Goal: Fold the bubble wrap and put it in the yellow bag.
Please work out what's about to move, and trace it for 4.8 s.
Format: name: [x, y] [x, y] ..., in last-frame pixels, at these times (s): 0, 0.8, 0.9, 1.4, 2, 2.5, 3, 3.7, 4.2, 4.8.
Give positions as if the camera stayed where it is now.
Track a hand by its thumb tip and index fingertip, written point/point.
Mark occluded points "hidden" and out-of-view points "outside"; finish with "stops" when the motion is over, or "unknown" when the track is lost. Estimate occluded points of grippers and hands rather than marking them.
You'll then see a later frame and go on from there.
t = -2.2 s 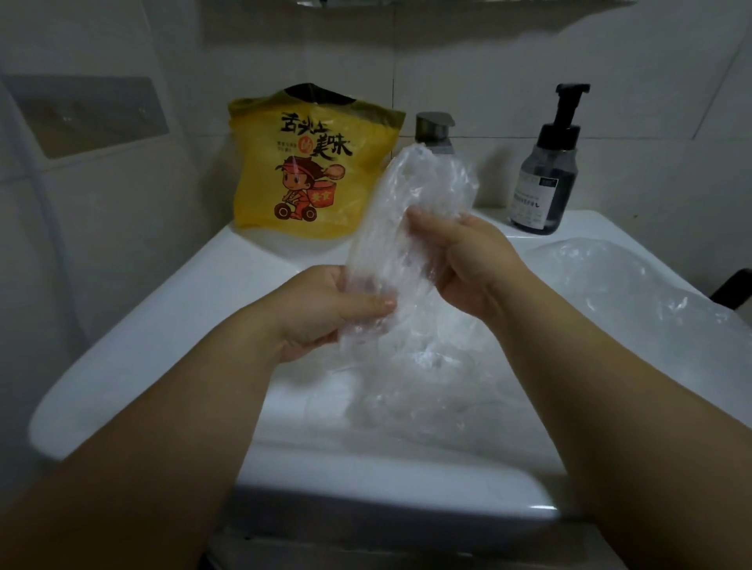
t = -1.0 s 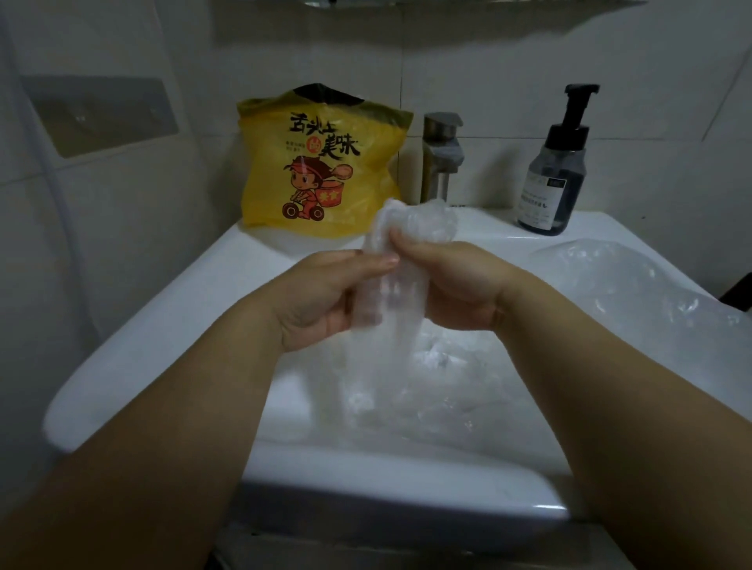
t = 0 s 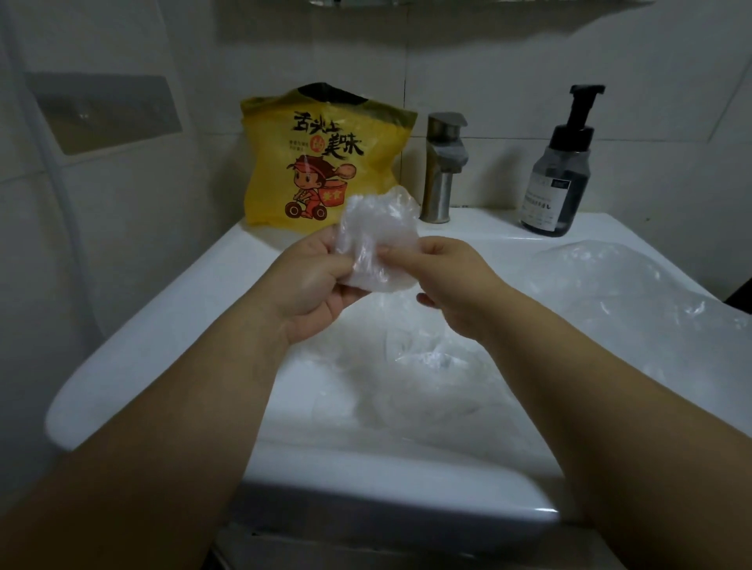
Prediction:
clear plastic wrap: [378, 239] [376, 243] [382, 242] [400, 249] [387, 268] [383, 252] [374, 245] [342, 243] [383, 258] [381, 265]
left hand: [363, 272]/[383, 231] [359, 238]/[365, 232] [359, 233]/[358, 235] [366, 258]/[379, 241] [379, 271]/[370, 262] [372, 253]/[374, 251] [356, 233]/[352, 230] [337, 203]/[359, 220] [365, 243]/[372, 244] [368, 251]/[367, 249]
right hand: [372, 246]/[381, 257] [386, 252]/[376, 247] [393, 245]/[384, 240] [423, 255]/[405, 228] [393, 279]/[393, 248] [399, 249]/[403, 255] [396, 257]/[395, 276] [359, 262]/[355, 287] [405, 249]/[393, 235] [397, 258]/[394, 253]

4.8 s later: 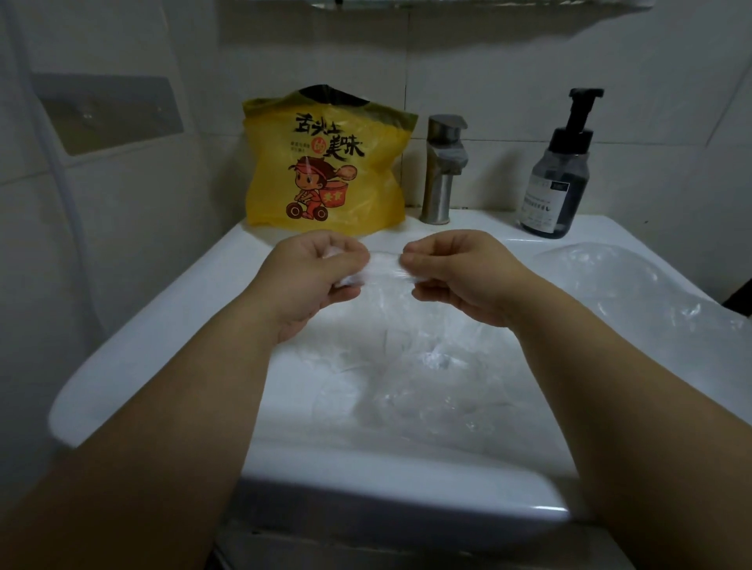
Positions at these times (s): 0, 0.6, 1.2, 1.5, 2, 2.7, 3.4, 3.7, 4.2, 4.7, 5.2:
clear plastic wrap: [381, 266] [384, 271] [390, 257] [375, 256] [339, 230] [333, 258] [362, 242] [354, 206] [357, 36] hidden hidden
left hand: [368, 252]/[367, 249] [370, 272]/[378, 265] [368, 238]/[379, 248] [369, 252]/[367, 245] [370, 194]/[383, 226] [321, 195]/[324, 234] [341, 207]/[344, 239] [326, 181]/[333, 199] [289, 77]/[289, 50] [290, 109]/[300, 103] [286, 117]/[270, 86]
right hand: [397, 259]/[394, 254] [405, 260]/[404, 264] [406, 244]/[403, 255] [402, 268]/[393, 262] [368, 251]/[366, 274] [358, 268]/[364, 291] [393, 251]/[392, 268] [392, 213]/[387, 226] [392, 32]/[386, 47] [321, 114]/[313, 125] [339, 52]/[335, 56]

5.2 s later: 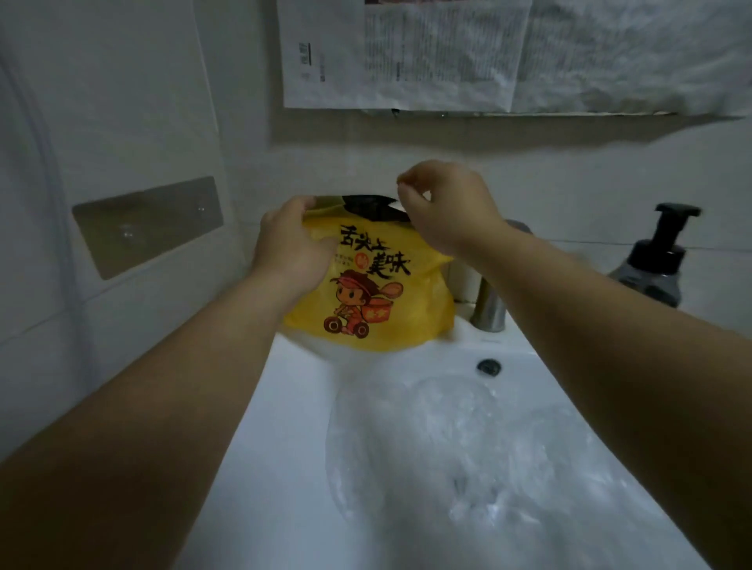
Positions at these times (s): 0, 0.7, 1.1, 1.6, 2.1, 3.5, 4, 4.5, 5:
clear plastic wrap: hidden outside [503, 490] [462, 439] [484, 456] [502, 507] [473, 482] [474, 459] [493, 557]
yellow printed bag: [369, 275] [384, 304] stops
left hand: [336, 231]/[320, 196] [465, 531]/[474, 485] [492, 444]/[473, 428] [414, 400]/[421, 414] [467, 456]/[430, 364] [467, 484]/[437, 408] [401, 408]/[427, 423] [390, 390]/[395, 397] [510, 513]/[485, 518]
right hand: [403, 174]/[394, 172] outside [501, 431]/[465, 448] [492, 437]/[487, 418] [550, 451]/[535, 426] [543, 405]/[538, 437] [529, 421]/[502, 404] [542, 394]/[518, 393] [507, 412]/[480, 429]

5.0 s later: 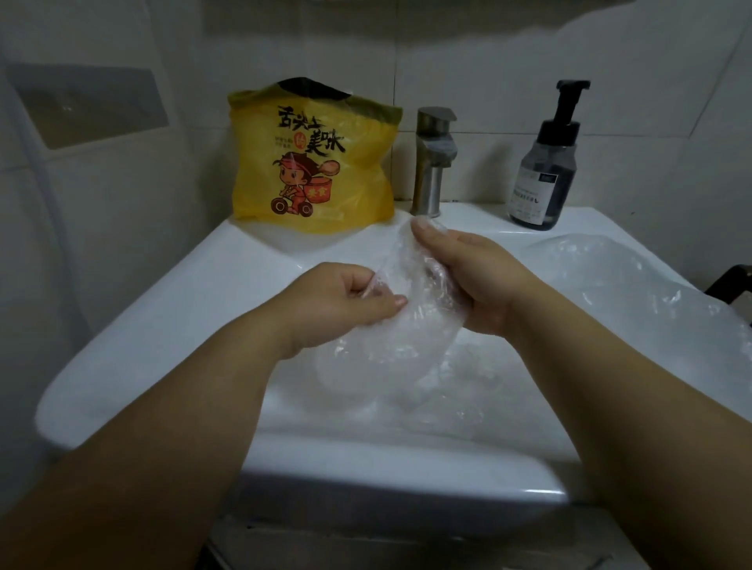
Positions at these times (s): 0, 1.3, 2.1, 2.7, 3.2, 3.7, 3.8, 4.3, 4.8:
clear plastic wrap: [394, 320] [385, 259] [380, 279] [383, 249] [382, 239] [355, 239] [350, 240] [339, 222] [320, 239]
left hand: [409, 295]/[395, 309] [324, 218]/[337, 234] [342, 262]/[333, 254] [324, 205]/[326, 225] [340, 259]/[330, 232] [352, 233]/[358, 232] [341, 241]/[346, 235] [427, 270]/[430, 277] [293, 197]/[318, 196]
right hand: [407, 221]/[391, 244] [434, 217]/[421, 237] [428, 283]/[430, 251] [452, 222]/[434, 220] [429, 242]/[426, 222] [392, 259]/[387, 243] [402, 240]/[393, 250] [377, 282]/[365, 283] [370, 302]/[380, 318]

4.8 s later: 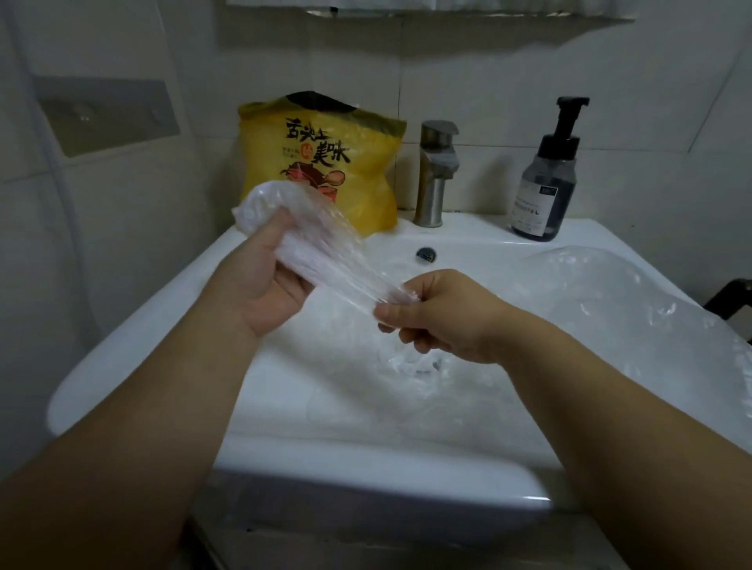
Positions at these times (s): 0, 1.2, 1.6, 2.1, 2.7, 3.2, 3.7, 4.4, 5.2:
clear plastic wrap: [323, 247] [374, 270] [380, 277] [367, 268] [389, 275] [380, 282] [377, 281] [378, 263] [360, 238]
left hand: [298, 206]/[322, 205] [354, 305]/[381, 255] [370, 270]/[393, 259] [351, 251]/[361, 246] [358, 278]/[379, 261] [358, 244]/[365, 271] [370, 297]/[375, 262] [362, 251]/[359, 248] [385, 232]/[389, 242]
right hand: [370, 309]/[380, 324] [402, 248]/[399, 274] [400, 259]/[420, 239] [375, 270]/[365, 272] [413, 270]/[411, 262] [390, 272]/[381, 276] [392, 302]/[382, 253] [404, 261]/[399, 271] [384, 260]/[375, 275]

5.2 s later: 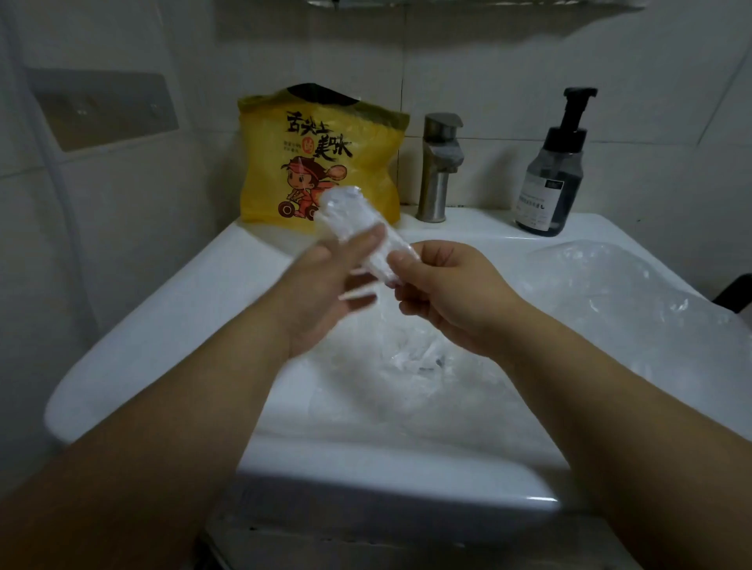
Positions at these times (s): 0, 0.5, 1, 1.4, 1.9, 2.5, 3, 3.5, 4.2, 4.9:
clear plastic wrap: [364, 233] [353, 256] [388, 265] [392, 261] [384, 262] [329, 243] [343, 253] [374, 226] [356, 34] hidden
left hand: [390, 227]/[393, 237] [333, 199]/[353, 222] [364, 254]/[365, 267] [350, 257]/[365, 248] [366, 252]/[364, 237] [402, 236]/[420, 272] [322, 192]/[345, 235] [342, 210]/[346, 210] [276, 68]/[277, 53] [279, 104]/[287, 98]
right hand: [389, 255]/[380, 271] [374, 272]/[370, 286] [413, 267]/[404, 268] [429, 254]/[416, 253] [414, 270]/[407, 248] [366, 271]/[359, 291] [365, 270]/[369, 289] [402, 226]/[401, 242] [389, 25]/[384, 44] [328, 99]/[334, 110]

